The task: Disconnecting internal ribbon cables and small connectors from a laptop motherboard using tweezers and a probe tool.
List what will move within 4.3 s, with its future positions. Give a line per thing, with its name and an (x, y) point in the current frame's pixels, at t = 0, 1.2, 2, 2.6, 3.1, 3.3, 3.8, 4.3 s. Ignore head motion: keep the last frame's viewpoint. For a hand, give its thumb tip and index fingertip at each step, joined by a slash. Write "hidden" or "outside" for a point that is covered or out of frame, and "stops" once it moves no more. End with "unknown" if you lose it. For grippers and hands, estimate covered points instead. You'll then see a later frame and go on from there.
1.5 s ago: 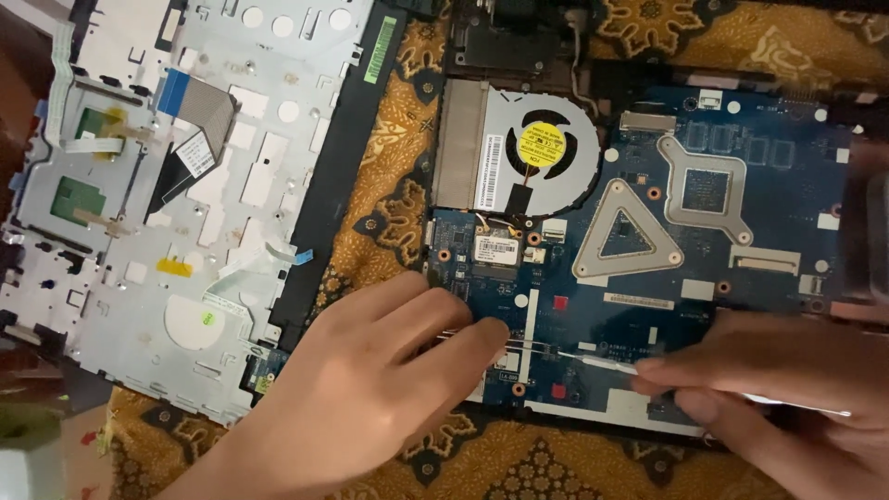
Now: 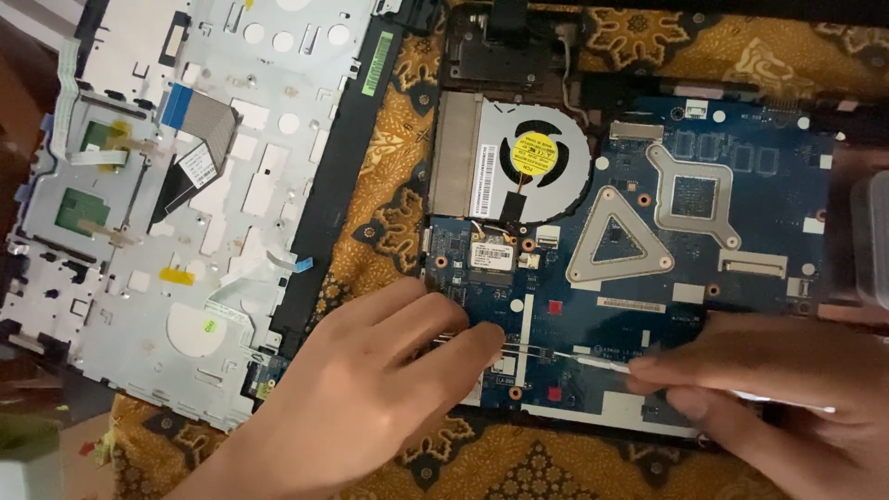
thin metal probe tool: (692, 381) (750, 365) (700, 385) (699, 385) (775, 352) (776, 361) (739, 363) (708, 366)
right hand: (682, 398)/(628, 349) (733, 364)/(684, 334) (681, 403)/(638, 353) (675, 395)/(632, 352) (760, 355)/(720, 320) (751, 356)/(703, 325) (725, 375)/(690, 325) (706, 384)/(660, 335)

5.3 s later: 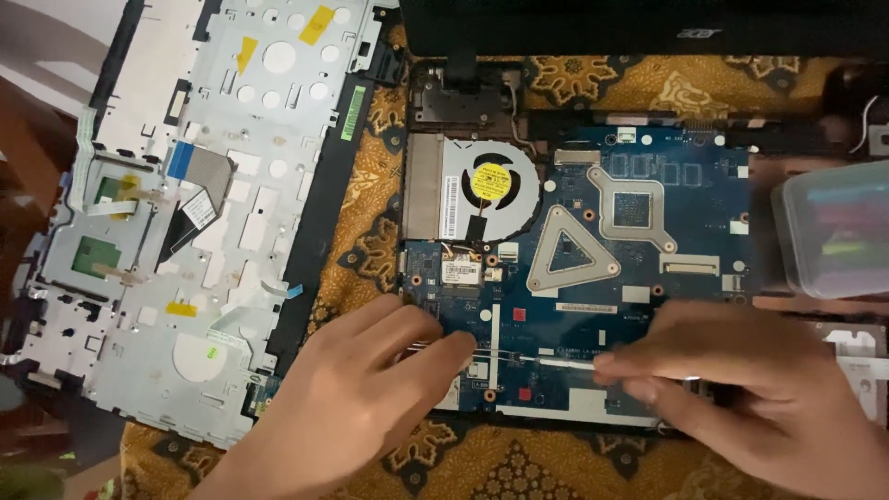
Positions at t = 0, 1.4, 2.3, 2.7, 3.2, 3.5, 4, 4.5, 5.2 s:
metal tweezers: (424, 346) (482, 378) (398, 371) (352, 419) (364, 360) (459, 370) (456, 394) (457, 411) (451, 413)
thin metal probe tool: (646, 372) (756, 305) (809, 246) (791, 254) (783, 305) (766, 327) (727, 356) (720, 370) (720, 359)
left hand: (452, 352)/(468, 346) (487, 395)/(481, 366) (403, 402)/(405, 338) (357, 432)/(365, 399) (404, 370)/(450, 401) (470, 371)/(506, 358) (497, 387)/(526, 367) (501, 410)/(527, 385) (487, 409)/(515, 391)
right hand: (640, 380)/(599, 343) (745, 317)/(734, 291) (798, 260)/(723, 231) (797, 271)/(786, 290) (832, 314)/(734, 303) (749, 322)/(693, 328) (675, 375)/(648, 336) (667, 379)/(627, 355) (684, 370)/(636, 338)

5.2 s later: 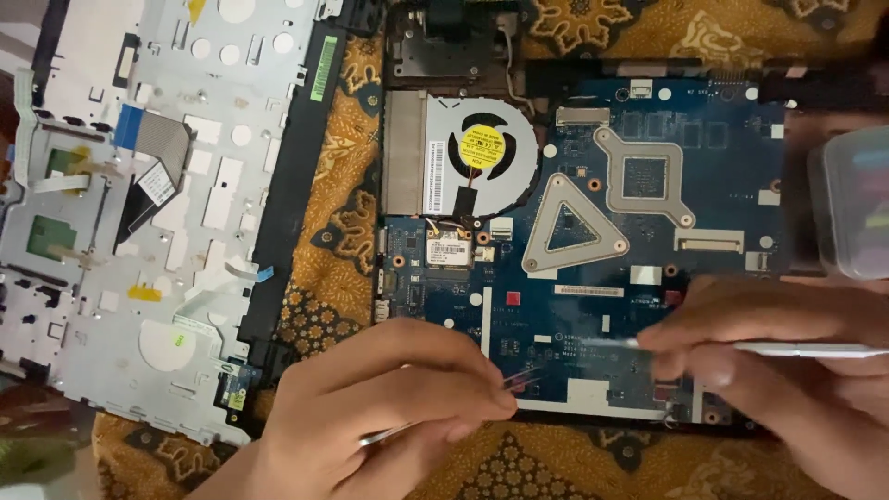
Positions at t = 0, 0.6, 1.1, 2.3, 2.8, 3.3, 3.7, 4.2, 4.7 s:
metal tweezers: (424, 419) (497, 470) (483, 472) (440, 396) (448, 396) (453, 396) stops
thin metal probe tool: (736, 347) (663, 421) (662, 430) (722, 392) (699, 390) (701, 387) (702, 388) (687, 387) (689, 385)
left hand: (467, 412)/(497, 395) outside/(547, 471) (544, 478)/(558, 452) (497, 386)/(498, 372) (501, 384)/(503, 367) (505, 384)/(507, 366) (504, 381)/(509, 363) stops
right hand: (695, 359)/(642, 322) outside/(646, 404) outside/(643, 418) (667, 410)/(613, 363) (646, 401)/(610, 362) (650, 395)/(610, 357) (654, 402)/(614, 357) (641, 404)/(602, 360) (643, 397)/(603, 354)

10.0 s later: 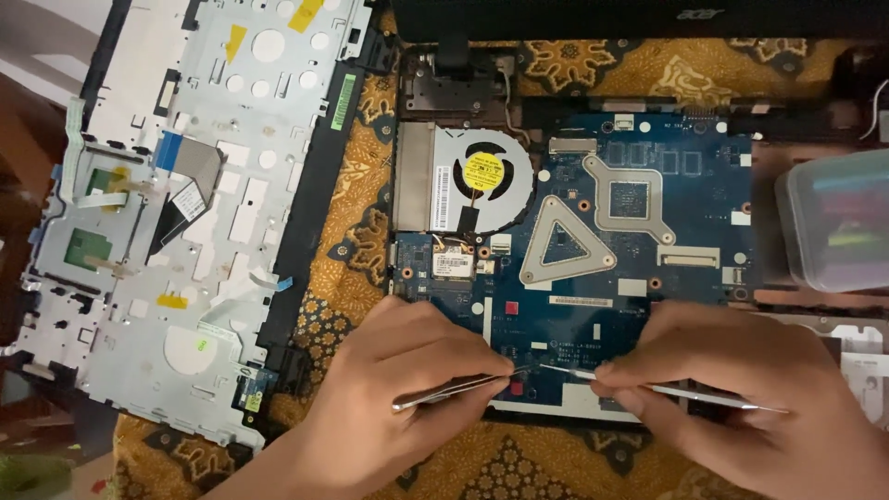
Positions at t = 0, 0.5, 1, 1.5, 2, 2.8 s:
metal tweezers: (458, 387) (459, 387) (458, 387) (389, 339) (408, 348) (428, 354)
left hand: (502, 379)/(511, 368) (501, 379)/(512, 363) (503, 379)/(509, 365) (448, 321)/(443, 310) (460, 325)/(448, 314) (469, 320)/(448, 333)
right hand: (629, 397)/(594, 359) (630, 397)/(596, 357) (633, 399)/(596, 361) (638, 383)/(607, 351) (638, 377)/(605, 344) (639, 388)/(602, 350)

